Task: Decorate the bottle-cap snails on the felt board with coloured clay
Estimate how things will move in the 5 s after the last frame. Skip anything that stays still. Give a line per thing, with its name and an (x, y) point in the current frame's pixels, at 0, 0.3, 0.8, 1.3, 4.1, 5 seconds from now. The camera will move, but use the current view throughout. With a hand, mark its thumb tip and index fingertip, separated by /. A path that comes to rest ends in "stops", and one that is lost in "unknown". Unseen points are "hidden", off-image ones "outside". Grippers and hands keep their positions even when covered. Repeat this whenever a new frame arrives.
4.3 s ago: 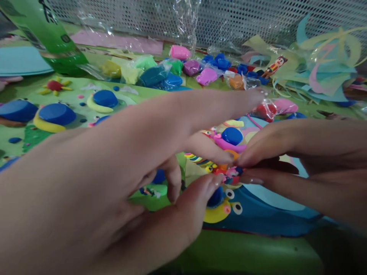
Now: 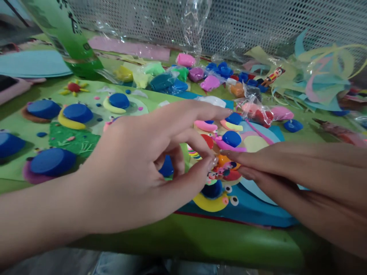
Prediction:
small multicoloured clay snail figure: (221, 170) (218, 170) (213, 173) (204, 169) stops
left hand: (204, 156)/(224, 118) (197, 156)/(227, 119) (187, 155)/(222, 113) (183, 134)/(205, 97) unknown
right hand: (258, 164)/(232, 162) (261, 159)/(234, 157) (244, 169)/(231, 170) (270, 143)/(245, 137) (251, 53)/(277, 19) unknown

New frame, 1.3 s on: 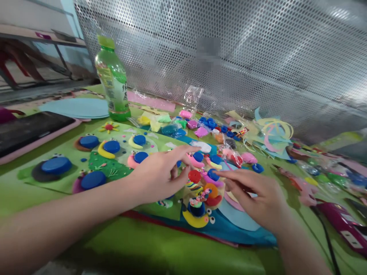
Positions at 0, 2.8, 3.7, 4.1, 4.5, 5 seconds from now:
white clay in clear plastic bag: (201, 147) (220, 127) (255, 134) (258, 136) stops
left hand: (185, 170)/(198, 151) (207, 101)/(207, 102) (247, 115)/(243, 113) (248, 118)/(247, 116) (237, 125)/(246, 116) (250, 120)/(248, 121)
right hand: (229, 179)/(217, 175) (215, 143)/(222, 134) (233, 143)/(235, 144) (233, 147)/(239, 148) (236, 150)/(242, 153) (237, 150)/(240, 148)

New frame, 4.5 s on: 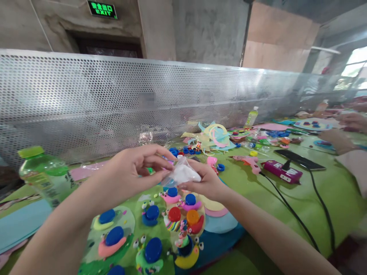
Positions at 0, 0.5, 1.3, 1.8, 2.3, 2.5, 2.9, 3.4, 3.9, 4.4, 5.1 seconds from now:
white clay in clear plastic bag: (184, 173) (185, 170) (185, 176) (185, 169) (187, 162) (183, 169) (180, 170) (181, 168) (184, 166) (187, 163) (188, 164)
small piece of white clay: hidden hidden hidden hidden hidden (168, 163) (162, 155) (155, 147) (171, 167) (161, 151) (166, 156)
left hand: (168, 173)/(172, 163) (173, 167)/(175, 165) (174, 177)/(179, 173) (178, 171)/(178, 169) unknown
right hand: (178, 188)/(186, 184) (181, 184)/(185, 179) (182, 180)/(183, 181) (181, 180)/(183, 180) (186, 165)/(185, 166) (183, 172)/(183, 174) (180, 180)/(174, 156) (180, 178)/(178, 150) (183, 176)/(179, 152) (184, 171)/(181, 160) (185, 172)/(182, 165)

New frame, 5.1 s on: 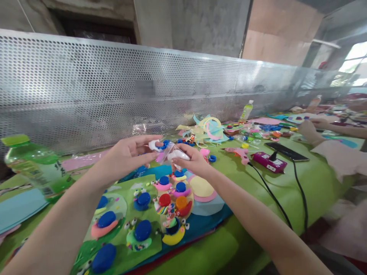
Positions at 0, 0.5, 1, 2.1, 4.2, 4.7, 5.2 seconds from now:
white clay in clear plastic bag: (177, 154) (177, 152) (172, 164) stops
small piece of white clay: (154, 145) (147, 142) hidden hidden hidden hidden hidden
left hand: (160, 155)/(163, 138) (152, 144)/(156, 141) (157, 146)/(153, 157) (129, 177)/(132, 190) unknown
right hand: (172, 161)/(170, 154) (172, 156)/(171, 150) (173, 162)/(171, 144) (153, 197)/(145, 186) (167, 214)/(174, 212) (170, 221)/(176, 214) unknown

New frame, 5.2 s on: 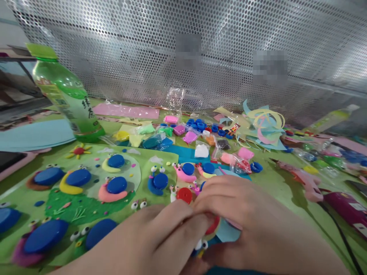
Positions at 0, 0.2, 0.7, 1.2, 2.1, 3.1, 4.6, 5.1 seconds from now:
small piece of white clay: hidden (203, 245) (211, 257) (199, 244) hidden hidden hidden hidden
left hand: (202, 249)/(205, 232) (202, 242)/(209, 242) (198, 248)/outside (191, 248)/(169, 266) (179, 232)/(164, 254) (137, 258)/outside unknown

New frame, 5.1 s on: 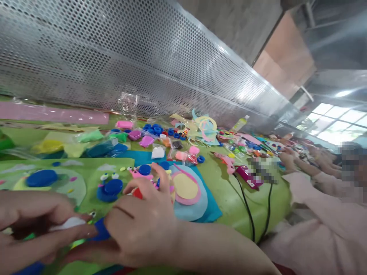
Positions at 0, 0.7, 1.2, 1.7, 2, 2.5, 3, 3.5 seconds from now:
small piece of white clay: hidden (62, 173) (102, 200) (106, 214) (112, 213) (132, 188) (120, 240) (67, 257)
right hand: (72, 253)/(115, 225) (76, 243)/(109, 231) (94, 231)/(127, 207) (98, 244)/(129, 210) (97, 245)/(127, 214) (117, 222)/(127, 213) (120, 231)/(128, 231) (92, 257)/(102, 255)

